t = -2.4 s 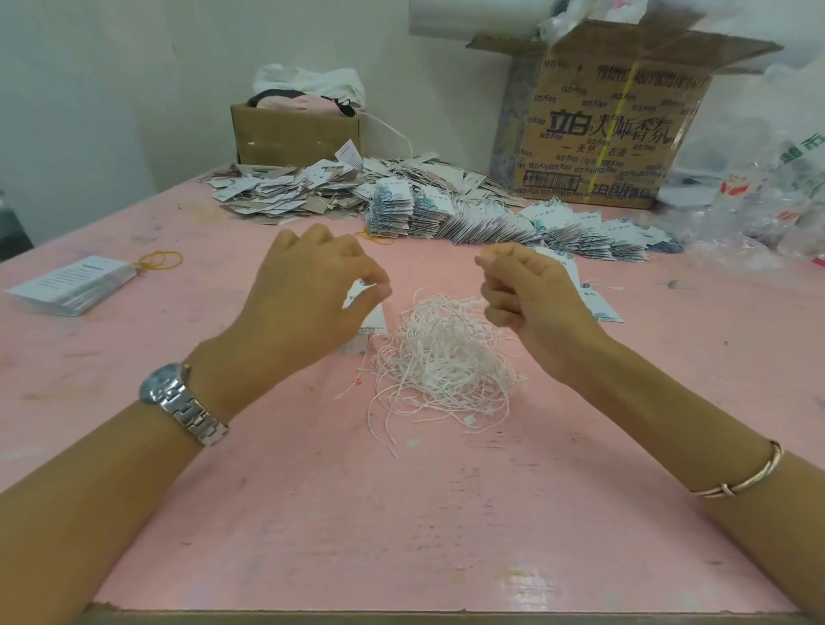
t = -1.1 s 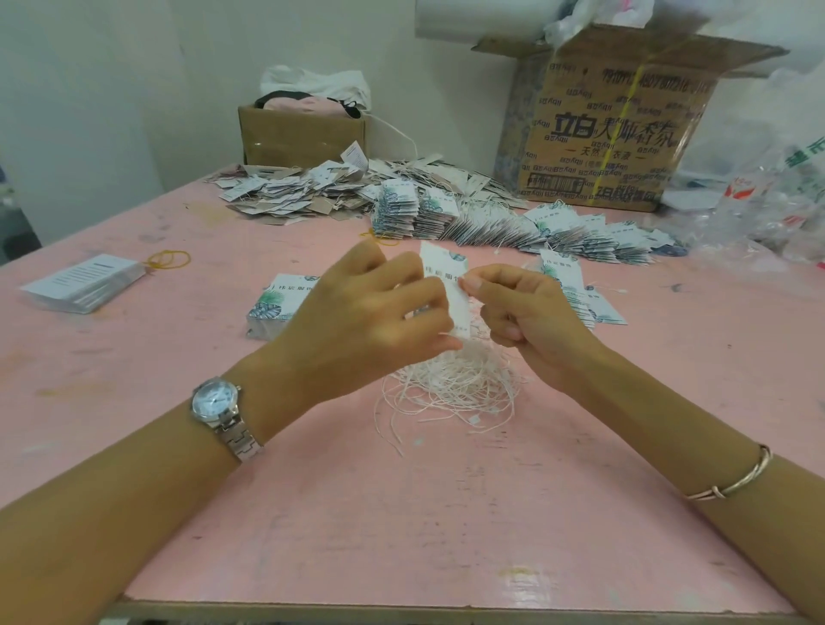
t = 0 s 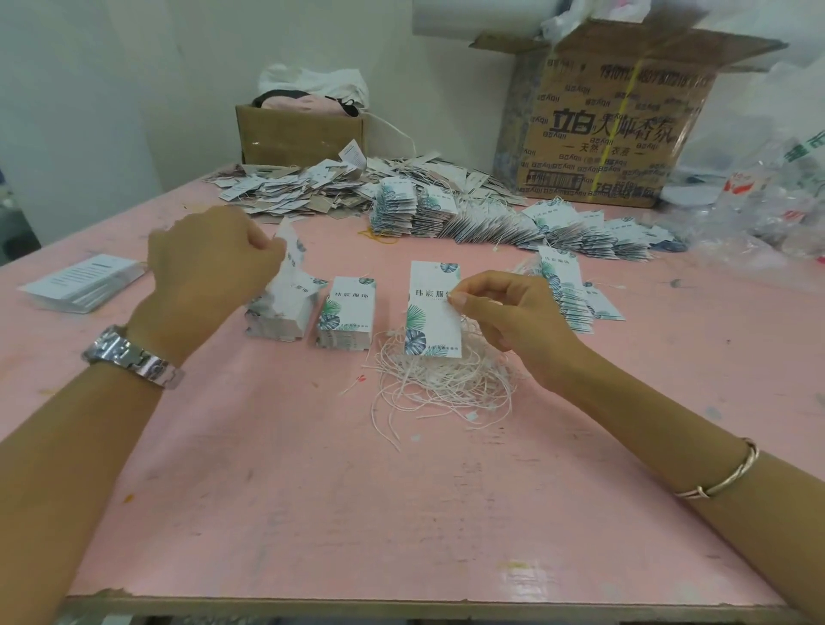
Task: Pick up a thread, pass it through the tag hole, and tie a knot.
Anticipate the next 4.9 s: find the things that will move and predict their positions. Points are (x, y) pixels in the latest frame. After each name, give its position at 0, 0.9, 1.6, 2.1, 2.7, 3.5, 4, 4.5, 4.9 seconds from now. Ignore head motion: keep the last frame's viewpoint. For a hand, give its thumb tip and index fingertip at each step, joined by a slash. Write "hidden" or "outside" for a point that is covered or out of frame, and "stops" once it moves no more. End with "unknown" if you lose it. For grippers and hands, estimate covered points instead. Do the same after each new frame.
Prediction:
white leaf-print paper tag: (433, 309) (425, 293) (420, 294) (433, 307) (452, 325) (447, 342) (425, 351) (444, 320) (426, 327)
translucent leaf-print tag: (289, 251) (420, 301) (415, 300) (427, 312) (447, 330) (443, 347) (421, 357) (439, 329) (421, 331)
white thread: hidden (441, 293) (439, 300) (469, 263) (463, 273) (455, 286) (448, 294) (473, 275) (468, 280)
left hand: (276, 230)/(261, 261) (417, 272)/(403, 291) (411, 268)/(413, 270) (428, 276)/(430, 278) (448, 293)/(454, 294) (449, 294)/(447, 284) (448, 297)/(439, 297) (422, 277)/(410, 276) (414, 278)/(406, 278)
right hand: (454, 299)/(455, 302) (449, 294)/(445, 295) (445, 301)/(441, 302) (474, 268)/(472, 269) (466, 288)/(462, 278) (461, 294)/(448, 292) (457, 303)/(452, 302) (498, 274)/(495, 279) (500, 273)/(497, 288)

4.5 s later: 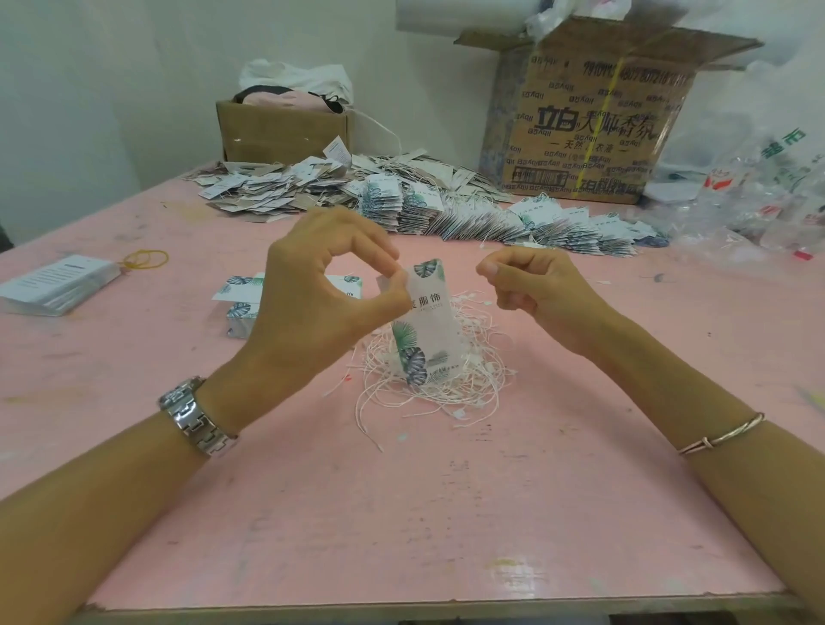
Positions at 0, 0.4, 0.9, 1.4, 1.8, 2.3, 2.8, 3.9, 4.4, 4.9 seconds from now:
white leaf-print paper tag: (429, 317) (411, 325) (401, 350) (399, 350) (399, 349) (400, 350) (401, 354) (385, 337) (398, 334) (436, 294)
translucent leaf-print tag: (424, 326) (406, 329) (416, 353) (420, 353) (420, 355) (420, 355) (421, 359) (406, 345) (398, 339) (436, 298)
white thread: (458, 272) (453, 277) (444, 283) (443, 281) (438, 287) (439, 288) (432, 301) (382, 248) (367, 238) hidden
left hand: (406, 274)/(393, 273) (398, 275)/(390, 275) (398, 284)/(395, 282) (425, 292)/(428, 271) (433, 291)/(430, 293) (434, 293)/(432, 294) (433, 304)/(427, 306) (376, 221)/(381, 226) (339, 203)/(346, 209) (407, 260)/(414, 296)
right hand: (484, 270)/(481, 275) (486, 269)/(483, 285) (484, 278)/(469, 260) (469, 276)/(451, 255) (448, 281)/(439, 279) (447, 282)/(442, 285) (437, 298)/(436, 305) (393, 335)/(412, 273) (407, 323)/(412, 328) (444, 280)/(441, 292)

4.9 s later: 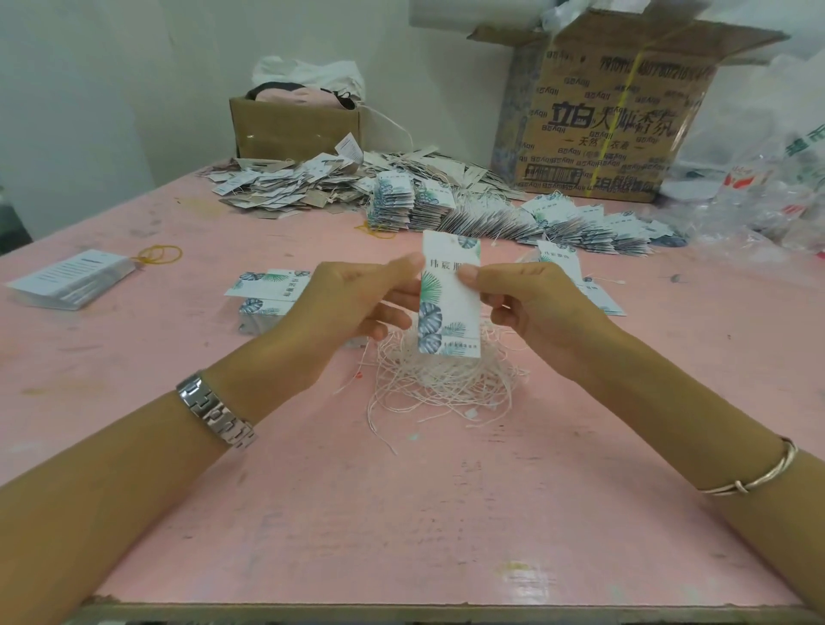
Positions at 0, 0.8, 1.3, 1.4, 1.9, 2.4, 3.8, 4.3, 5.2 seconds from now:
white leaf-print paper tag: (450, 292) (520, 204) (609, 272) (605, 280) (599, 295) (599, 296) hidden hidden hidden
translucent leaf-print tag: (450, 296) (524, 205) (611, 273) (607, 281) (601, 294) stops
white thread: hidden hidden hidden hidden hidden hidden (447, 240) (509, 257) (456, 304)
left hand: (421, 258)/(427, 294) (415, 262)/(419, 274) (420, 272)/(424, 281) (422, 272)/(426, 283) (425, 275)/(427, 287) (424, 281)/(423, 289) (405, 244)/(406, 249) (453, 308)/(451, 317) (457, 304)/(457, 289)
right hand: (458, 278)/(454, 290) (548, 231)/(552, 217) (632, 280)/(639, 272) (627, 284)/(633, 277) (613, 292)/(615, 291) (605, 254)/(600, 263) (489, 246)/(488, 249) (570, 194)/(563, 209) (455, 304)/(461, 322)

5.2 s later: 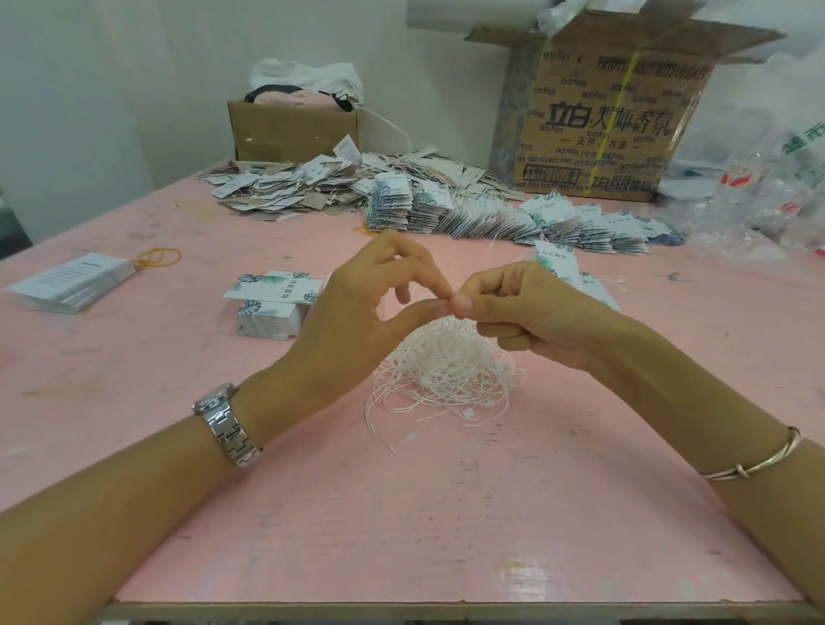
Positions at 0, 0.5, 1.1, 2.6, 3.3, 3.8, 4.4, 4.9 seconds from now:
white thread: (452, 304) (438, 286) (439, 285) hidden hidden hidden hidden (447, 263)
white leaf-print paper tag: (343, 292) (343, 292) (352, 299) (443, 292) (439, 300) (433, 297) (431, 291) (431, 278)
translucent leaf-print tag: hidden hidden hidden (281, 286) (270, 285) (293, 221) (428, 260) (432, 284)
left hand: (454, 304)/(453, 290) (389, 335)/(366, 289) (362, 323)/(356, 298) (265, 269)/(213, 296) (241, 273)/(198, 303) (266, 223)/(278, 221) (393, 257)/(381, 271) (414, 274)/(401, 269)
right hand: (451, 304)/(458, 322) (454, 292)/(444, 299) (456, 292)/(446, 300) (461, 278)/(458, 286) (457, 285)/(454, 293) (458, 282)/(455, 288) (462, 267)/(462, 265) (460, 269)/(460, 266)

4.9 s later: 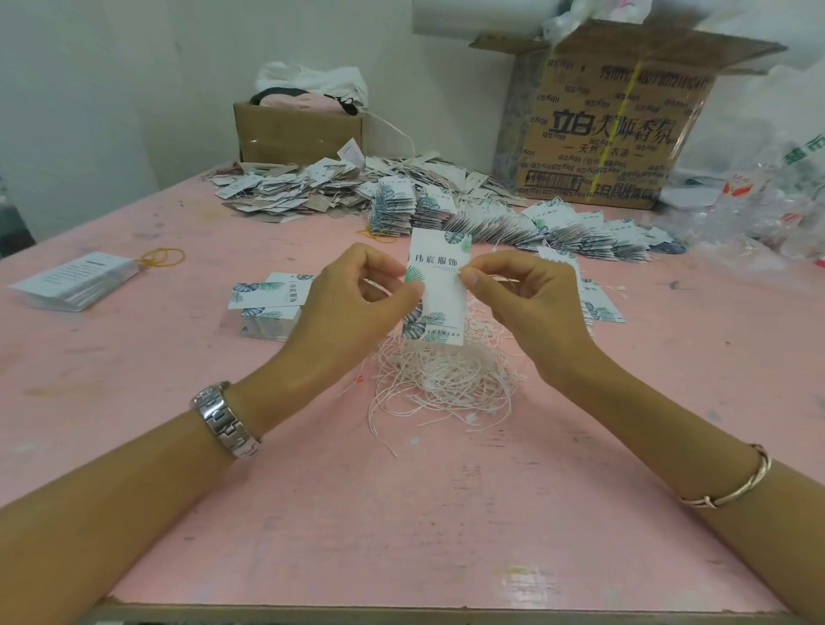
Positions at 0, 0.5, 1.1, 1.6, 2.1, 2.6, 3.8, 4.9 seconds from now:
white thread: (451, 268) (465, 258) (459, 270) (453, 279) (457, 289) (462, 306) (470, 288) (455, 293)
white leaf-print paper tag: (437, 283) (422, 298) (445, 321) (435, 335) (432, 348) (432, 365) stops
translucent leaf-print tag: (436, 289) (419, 303) (442, 326) (432, 342) (428, 355) (427, 371) stops
left hand: (419, 279)/(405, 273) (410, 265)/(418, 261) (441, 288)/(449, 277) (446, 288)/(447, 274) (450, 290)/(448, 285) (434, 302)/(421, 298) (447, 297)/(449, 287) (444, 296)/(446, 296)
right hand: (464, 274)/(464, 272) (476, 261)/(473, 259) (466, 283)/(456, 274) (458, 292)/(448, 292) (458, 298)/(446, 298) (488, 304)/(485, 308) (487, 270)/(474, 273) (464, 284)/(462, 294)

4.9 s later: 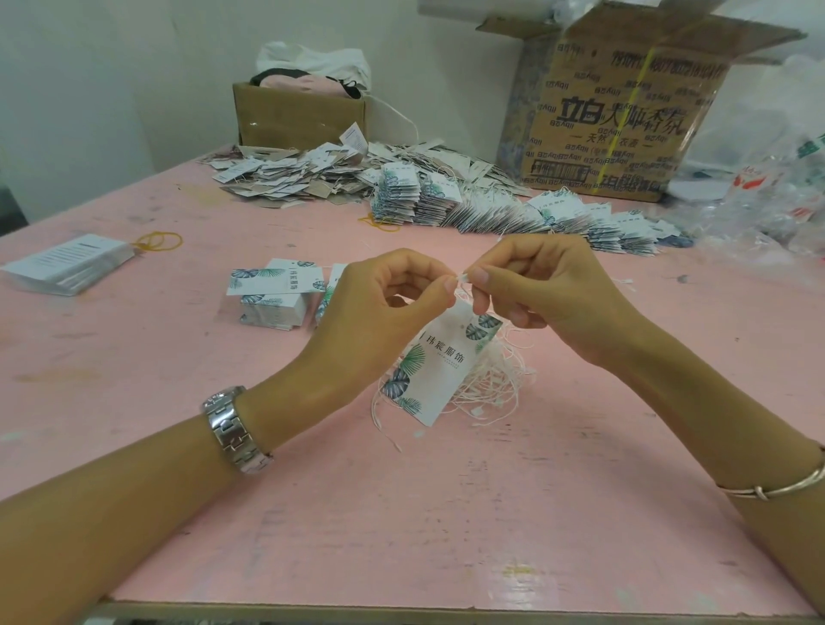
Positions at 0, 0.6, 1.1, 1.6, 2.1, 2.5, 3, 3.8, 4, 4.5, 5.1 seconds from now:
white thread: (464, 282) (461, 286) (455, 298) (447, 297) (449, 292) (472, 271) (505, 247) hidden hidden hidden hidden
white leaf-print paper tag: (438, 361) (438, 361) (437, 363) (436, 362) (437, 361) (441, 359) (478, 350) (443, 282) (432, 276) (557, 200) (613, 284)
translucent leaf-print tag: (436, 365) (435, 364) (435, 367) (434, 366) (435, 365) (437, 364) (464, 360) (443, 285) (432, 278) (556, 201) (613, 284)
left hand: (453, 285)/(455, 285) (457, 289)/(458, 292) (452, 302)/(448, 308) (441, 303)/(442, 308) (448, 296)/(444, 302) (465, 291)/(457, 255) (461, 301)/(455, 307) (404, 240)/(405, 263) (391, 238)/(392, 260) (406, 242)/(411, 263) (425, 254)/(425, 275)
right hand: (474, 272)/(471, 283) (467, 280)/(464, 292) (460, 292)/(459, 301) (450, 294)/(451, 304) (452, 290)/(455, 299) (486, 252)/(487, 271) (526, 221)/(534, 236) (477, 254)/(469, 265) (471, 286)/(474, 272) (585, 216)/(587, 203) (637, 285)/(638, 280)

